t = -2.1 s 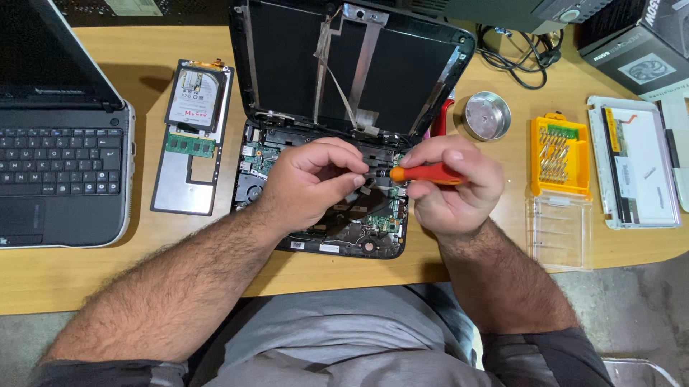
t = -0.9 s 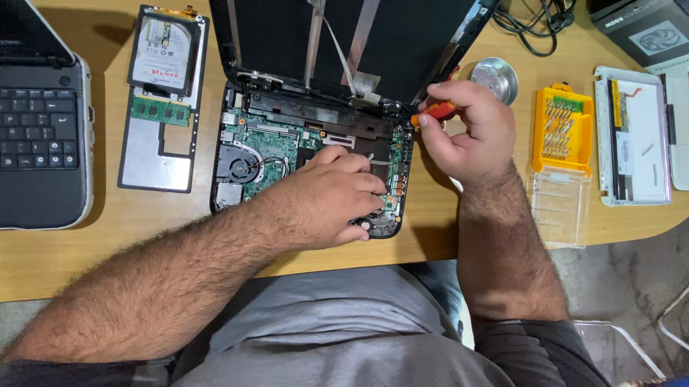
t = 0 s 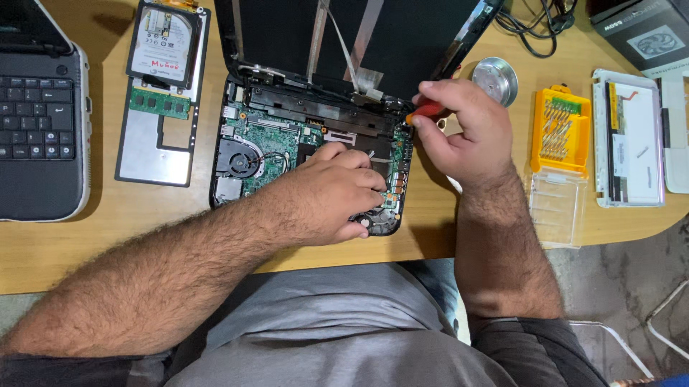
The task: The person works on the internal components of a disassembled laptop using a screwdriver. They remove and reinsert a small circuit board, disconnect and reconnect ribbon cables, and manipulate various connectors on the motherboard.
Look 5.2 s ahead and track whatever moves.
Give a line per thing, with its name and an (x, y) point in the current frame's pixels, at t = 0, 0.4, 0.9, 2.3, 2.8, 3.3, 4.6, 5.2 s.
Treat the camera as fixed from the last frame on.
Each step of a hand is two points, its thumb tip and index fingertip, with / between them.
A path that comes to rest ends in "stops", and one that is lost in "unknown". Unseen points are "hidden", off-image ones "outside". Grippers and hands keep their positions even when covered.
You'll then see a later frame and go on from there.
red and orange screwdriver: (424, 112) (427, 110) (425, 111) (426, 115) (435, 120) (426, 112) (428, 114) (423, 110)
left hand: (368, 235)/(371, 205) (366, 234)/(369, 205) (366, 234)/(369, 205) (367, 236)/(374, 204) (366, 235)/(373, 204) (366, 234)/(371, 204) (370, 221)/(367, 199) (368, 220)/(368, 200)
right hand: (408, 113)/(418, 82) (415, 111)/(423, 85) (412, 112)/(422, 85) (418, 107)/(435, 113) (396, 113)/(425, 113) (399, 114)/(418, 92) (418, 99)/(441, 105) (412, 103)/(429, 102)

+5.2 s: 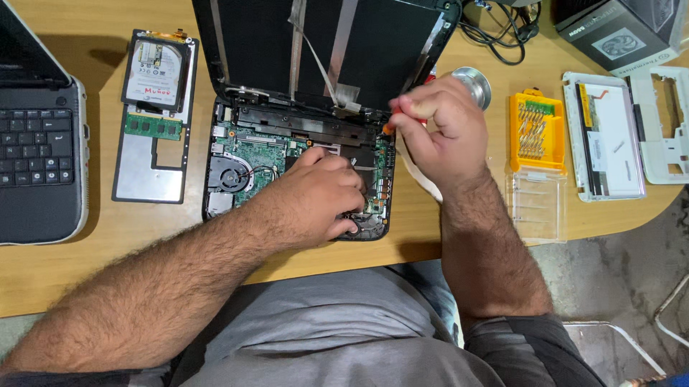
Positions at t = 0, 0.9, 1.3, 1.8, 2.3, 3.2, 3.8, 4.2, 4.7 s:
red and orange screwdriver: (397, 118) (404, 118) (408, 115) (403, 118) (401, 115) (399, 114) (401, 114) (400, 111) (551, 131)
right hand: (386, 112)/(402, 110) (391, 109)/(417, 110) (395, 107)/(421, 108) (398, 108)/(413, 112) (397, 113)/(409, 103) (389, 113)/(408, 107) (392, 120)/(417, 103) (395, 114)/(417, 95) (552, 125)/(575, 115)

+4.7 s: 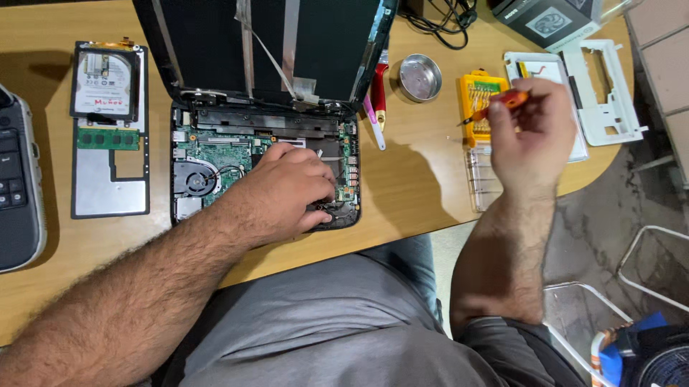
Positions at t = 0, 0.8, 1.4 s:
red and orange screwdriver: (497, 106) (482, 121) (372, 91)
left hand: (325, 223)/(326, 202) (328, 220)/(325, 200) (316, 155)/(306, 108)
right hand: (498, 101)/(515, 89) (485, 116)/(500, 102) (382, 84)/(404, 51)

